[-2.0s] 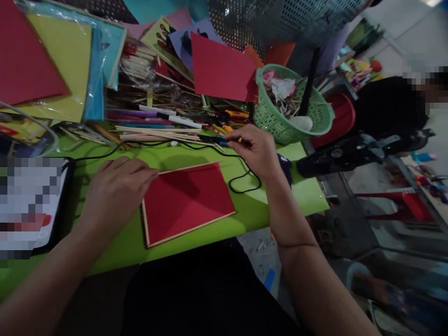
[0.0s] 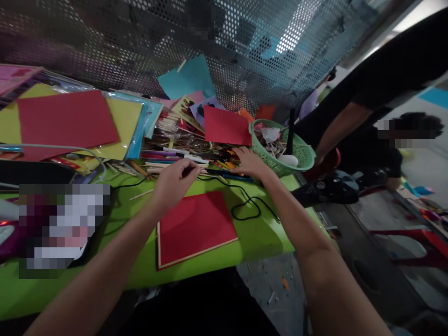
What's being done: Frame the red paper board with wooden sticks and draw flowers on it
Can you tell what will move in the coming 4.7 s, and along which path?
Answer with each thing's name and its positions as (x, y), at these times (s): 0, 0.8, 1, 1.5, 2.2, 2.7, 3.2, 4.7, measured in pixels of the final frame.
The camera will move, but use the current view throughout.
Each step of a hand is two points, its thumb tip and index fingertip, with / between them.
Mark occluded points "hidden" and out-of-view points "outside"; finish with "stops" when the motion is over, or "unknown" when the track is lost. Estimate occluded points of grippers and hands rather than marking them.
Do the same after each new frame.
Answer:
thin wooden stick: (168, 185) (160, 175) (159, 176) (159, 179) (159, 179) (168, 176) (180, 185) (190, 198)
orange-handled cutting pliers: (233, 154) (211, 168) (206, 169) (203, 168) (207, 165) (235, 162) stops
left hand: (200, 169)/(197, 174) (189, 161)/(188, 167) (187, 161)/(188, 165) (187, 162)/(187, 167) (189, 164)/(185, 169) (188, 166)/(196, 163) (197, 184)/(210, 168) (162, 201)/(164, 201)
right hand: (231, 170)/(231, 150) (209, 177)/(201, 162) (202, 180)/(195, 163) (199, 180)/(193, 164) (205, 174)/(196, 165) (231, 165)/(232, 151) (208, 180)/(206, 182) (214, 193)/(211, 196)

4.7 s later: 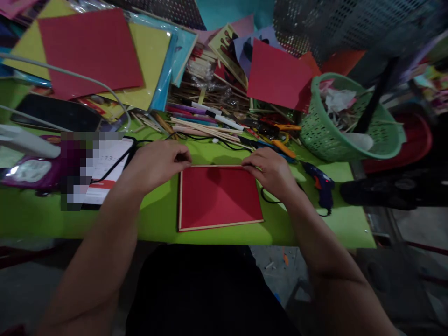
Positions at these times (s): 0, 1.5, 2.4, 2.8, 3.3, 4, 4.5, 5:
left hand: (186, 163)/(187, 164) (186, 162)/(185, 162) (187, 163)/(186, 165) (184, 162)/(184, 164) (184, 164)/(185, 165) (185, 165)/(185, 165) (182, 158)/(185, 161) (181, 146)/(187, 147)
right hand: (245, 165)/(241, 168) (261, 168)/(251, 167) (251, 173)/(240, 168) (243, 173)/(229, 165) (226, 176)/(214, 165) (221, 181)/(212, 167) (218, 183)/(211, 163) (207, 181)/(191, 171)

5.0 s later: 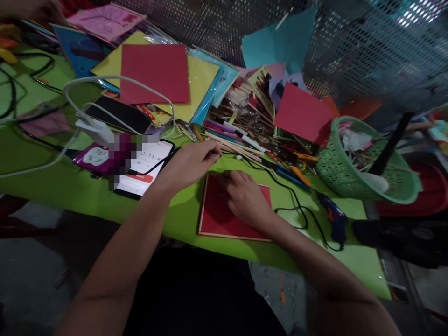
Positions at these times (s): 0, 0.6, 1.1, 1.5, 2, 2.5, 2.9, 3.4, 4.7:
left hand: (216, 157)/(218, 158) (202, 206)/(207, 201) (202, 207)/(207, 201) (202, 205)/(206, 201) (202, 205)/(207, 201) (202, 205)/(207, 201) (202, 205)/(212, 191) (216, 198)/(225, 176) (203, 188)/(209, 174)
right hand: (228, 191)/(215, 180) (216, 192)/(212, 176) (216, 192)/(211, 176) (218, 191)/(214, 174) (217, 193)/(213, 176) (218, 193)/(213, 176) (257, 192)/(251, 176) (261, 198)/(256, 183) (220, 196)/(217, 175)

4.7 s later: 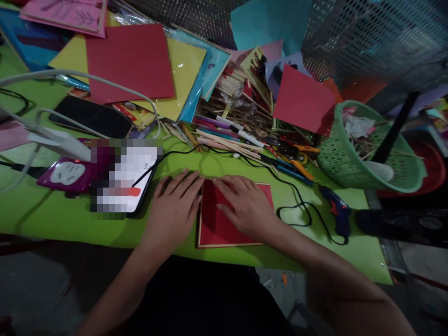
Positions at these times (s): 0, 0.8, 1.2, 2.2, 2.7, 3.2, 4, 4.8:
left hand: (199, 196)/(204, 179) (183, 195)/(194, 181) (181, 194)/(193, 182) (214, 202)/(221, 179) (208, 198)/(215, 177) (209, 196)/(213, 178) (194, 194)/(198, 180) (205, 199)/(208, 179)
right hand: (218, 203)/(214, 179) (213, 203)/(208, 178) (210, 202)/(205, 181) (256, 200)/(251, 182) (282, 192)/(274, 176) (265, 198)/(257, 183) (213, 201)/(206, 182) (245, 199)/(238, 179)

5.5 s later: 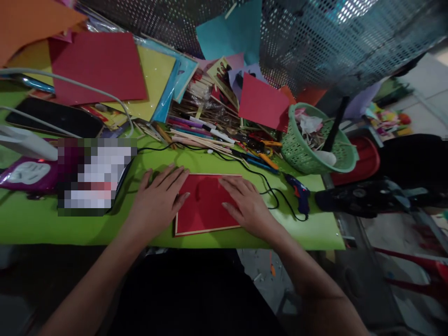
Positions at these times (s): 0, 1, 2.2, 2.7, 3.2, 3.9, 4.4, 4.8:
thin wooden stick: (211, 175) (187, 201) (186, 210) stops
left hand: (186, 193)/(189, 172) (181, 244)/(189, 228) (190, 199)/(191, 181) (228, 172)/(225, 171) (201, 147)/(206, 129) (198, 150)/(204, 143) (198, 149)/(205, 141) (196, 145)/(198, 147)
right hand: (223, 202)/(218, 181) (245, 189)/(235, 179) (249, 181)/(241, 172) (228, 150)/(229, 151) (238, 146)/(238, 152) (234, 155)/(233, 159) (238, 152)/(237, 155) (248, 158)/(245, 159)

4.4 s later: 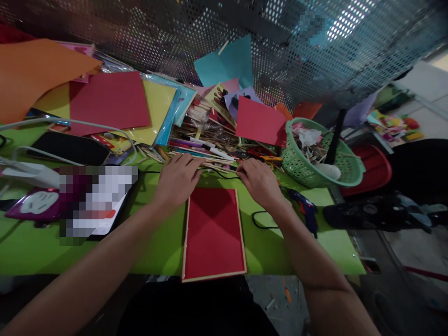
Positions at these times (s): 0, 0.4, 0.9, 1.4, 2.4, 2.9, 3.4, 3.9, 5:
thin wooden stick: (219, 165) (221, 171) (218, 190) (215, 190) (215, 188) (216, 188) (216, 188) (220, 186) (205, 175)
left hand: (198, 170)/(204, 161) (196, 167)/(198, 167) (190, 178)/(193, 181) (190, 183)/(191, 185) (191, 186)/(190, 186) (191, 185)/(190, 186) (192, 185)/(190, 187) (229, 190)/(228, 187) (222, 172)/(217, 175)
right hand: (238, 170)/(237, 173) (248, 177)/(245, 177) (244, 190)/(241, 192) (240, 191)/(236, 194) (239, 190)/(238, 192) (239, 189)/(238, 191) (238, 189)/(238, 190) (241, 188)/(239, 190) (265, 173)/(265, 152)

